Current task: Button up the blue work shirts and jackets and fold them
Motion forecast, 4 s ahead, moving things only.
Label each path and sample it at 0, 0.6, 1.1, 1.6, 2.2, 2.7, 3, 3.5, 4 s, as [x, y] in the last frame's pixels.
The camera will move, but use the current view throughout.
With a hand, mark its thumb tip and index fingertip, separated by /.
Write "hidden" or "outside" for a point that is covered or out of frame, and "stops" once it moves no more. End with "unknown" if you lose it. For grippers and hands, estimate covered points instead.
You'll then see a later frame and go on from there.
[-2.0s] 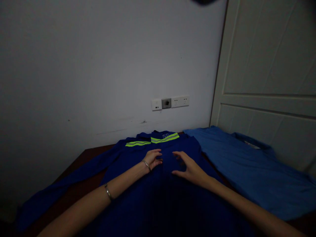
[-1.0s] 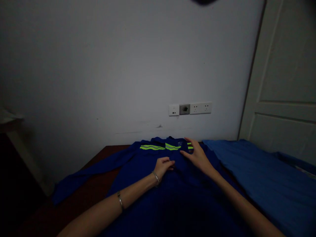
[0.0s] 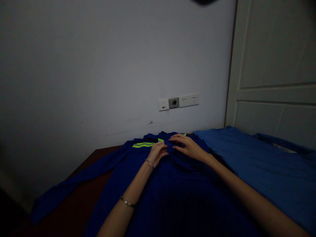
right hand: [175, 148]/[169, 141] [171, 152]/[165, 148] [171, 150]/[165, 147] [171, 149]/[165, 146] [171, 150]/[167, 146] [170, 151]/[168, 149] stops

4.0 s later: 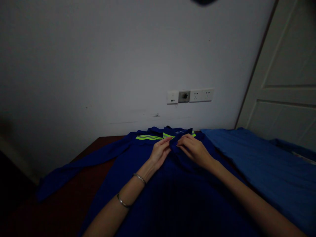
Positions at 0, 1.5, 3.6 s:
dark blue work jacket with reflective stripes: [171, 170] [171, 169] [167, 178]
left hand: [172, 142]/[172, 139] [176, 148]/[176, 145] [100, 195]/[90, 202]
right hand: [181, 147]/[177, 147] [181, 147]/[176, 144] [257, 184]/[264, 193]

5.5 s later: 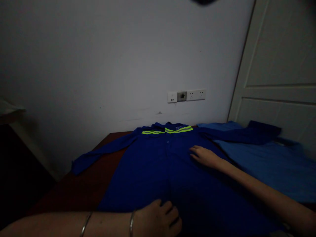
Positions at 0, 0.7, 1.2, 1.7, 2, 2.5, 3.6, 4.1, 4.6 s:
dark blue work jacket with reflective stripes: [170, 165] [168, 160] [168, 159] [168, 159] [169, 160] [168, 160] [165, 160] stops
left hand: [174, 234]/[180, 222] [175, 220]/[178, 215] unknown

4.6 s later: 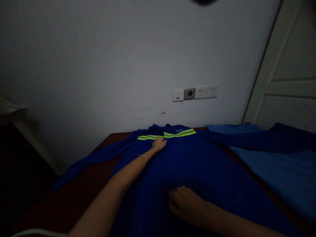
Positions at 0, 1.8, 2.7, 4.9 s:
dark blue work jacket with reflective stripes: [169, 169] [168, 165] [164, 160] hidden
left hand: [165, 141]/[163, 144] [121, 147]/[124, 143] [121, 140]/[121, 142] unknown

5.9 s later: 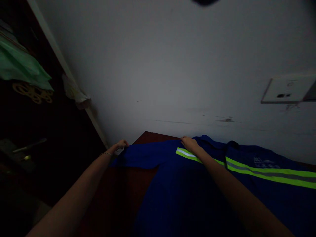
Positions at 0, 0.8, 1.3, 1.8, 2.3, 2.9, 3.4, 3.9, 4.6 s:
dark blue work jacket with reflective stripes: hidden [228, 210] [227, 215] [227, 219] [232, 231] [242, 228] [232, 210] [229, 205] [226, 202]

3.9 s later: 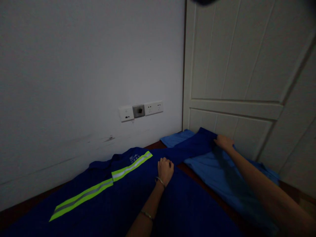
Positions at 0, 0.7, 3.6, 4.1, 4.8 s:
dark blue work jacket with reflective stripes: [134, 212] [132, 212] hidden [134, 206] [131, 205]
left hand: [171, 162]/[171, 165] [155, 158]/[151, 152] [155, 156]/[149, 150] [155, 159]/[150, 151] [174, 167]/[170, 156]
right hand: [214, 139]/[217, 140] [188, 142]/[189, 141] unknown

